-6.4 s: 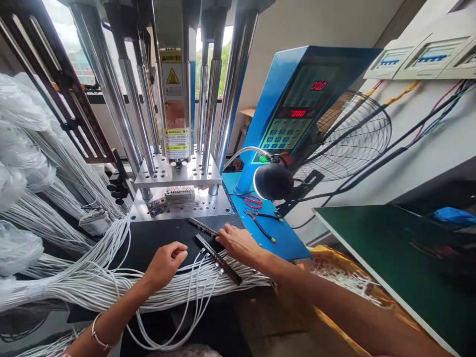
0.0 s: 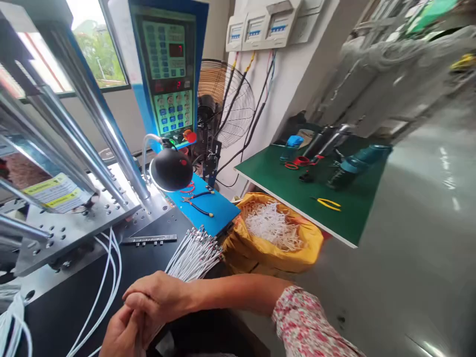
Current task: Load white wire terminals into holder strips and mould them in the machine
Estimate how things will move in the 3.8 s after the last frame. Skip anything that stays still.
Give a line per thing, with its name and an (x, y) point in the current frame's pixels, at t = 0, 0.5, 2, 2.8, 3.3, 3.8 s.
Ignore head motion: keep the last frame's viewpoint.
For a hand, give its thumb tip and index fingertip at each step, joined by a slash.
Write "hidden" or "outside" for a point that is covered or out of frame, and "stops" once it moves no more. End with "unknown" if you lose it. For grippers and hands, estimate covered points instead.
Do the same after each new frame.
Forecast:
dark metal holder strip: (149, 239) (144, 249) (117, 277) (118, 278) (112, 288) (118, 283)
small bunch of white wires: (138, 332) (120, 353) (128, 356) outside outside outside
left hand: (149, 307)/(147, 315) (124, 295)/(135, 300) (123, 294)/(134, 303) (108, 297)/(120, 302) (110, 297)/(121, 307) (96, 300)/(104, 306)
right hand: (130, 300)/(127, 306) (164, 248)/(162, 248) (130, 276)/(140, 285) (129, 281)/(141, 289) (126, 288)/(140, 294) (129, 283)/(143, 289)

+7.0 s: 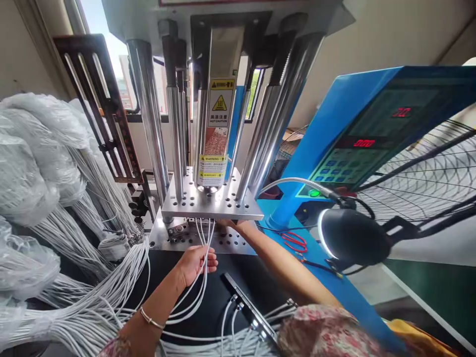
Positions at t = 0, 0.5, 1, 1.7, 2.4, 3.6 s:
small bunch of white wires: (203, 260) (209, 270) (212, 325) (217, 332) (218, 332) (152, 275)
small bunch of white wires: (232, 335) (232, 335) (232, 335) (232, 335) (232, 335) (236, 350)
left hand: (209, 244)/(214, 251) (218, 254)/(221, 266) (222, 322)/(224, 341) (229, 331)/(231, 354) (230, 331)/(232, 355) (192, 261)/(187, 243)

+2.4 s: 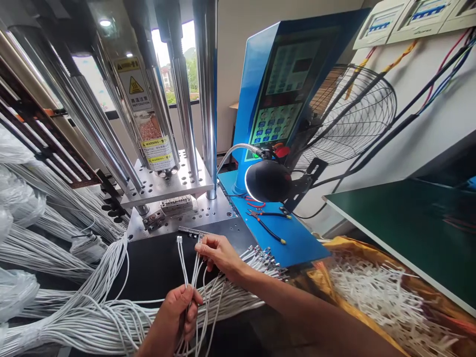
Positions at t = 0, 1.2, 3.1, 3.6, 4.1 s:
small bunch of white wires: (190, 290) (126, 264) (115, 255) stops
small bunch of white wires: (213, 313) (207, 298) (181, 243) stops
left hand: (192, 284)/(199, 301) (159, 242)/(154, 228) (176, 205)/(174, 209) (175, 209)/(174, 213) (176, 209)/(175, 206)
right hand: (196, 245)/(202, 254) (241, 278)/(228, 272) unknown

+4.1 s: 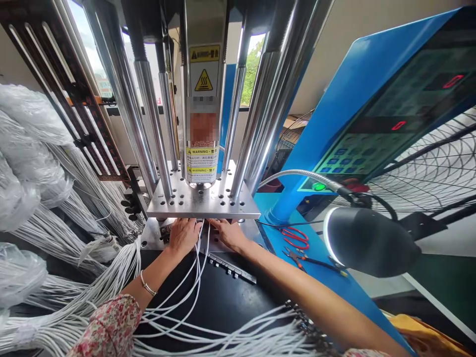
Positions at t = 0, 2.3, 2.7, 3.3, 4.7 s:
small bunch of white wires: (199, 262) (215, 302) stops
left hand: (200, 223)/(199, 219) outside outside/(149, 341) (218, 310)/(218, 303) outside

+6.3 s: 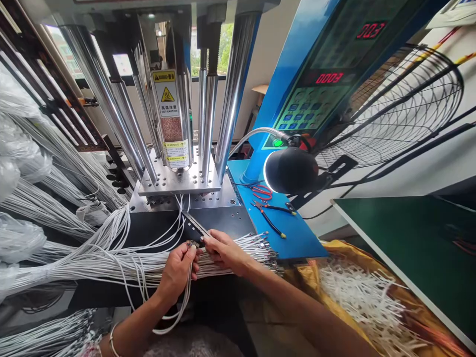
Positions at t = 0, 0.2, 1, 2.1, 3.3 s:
left hand: (199, 245)/(201, 253) (202, 247)/(203, 256) (204, 246)/(201, 257) (189, 236)/(194, 244) (184, 232)/(185, 240)
right hand: (204, 236)/(210, 243) (205, 233)/(210, 247) (205, 237)/(210, 249) (208, 236)/(213, 247) (207, 240)/(212, 252)

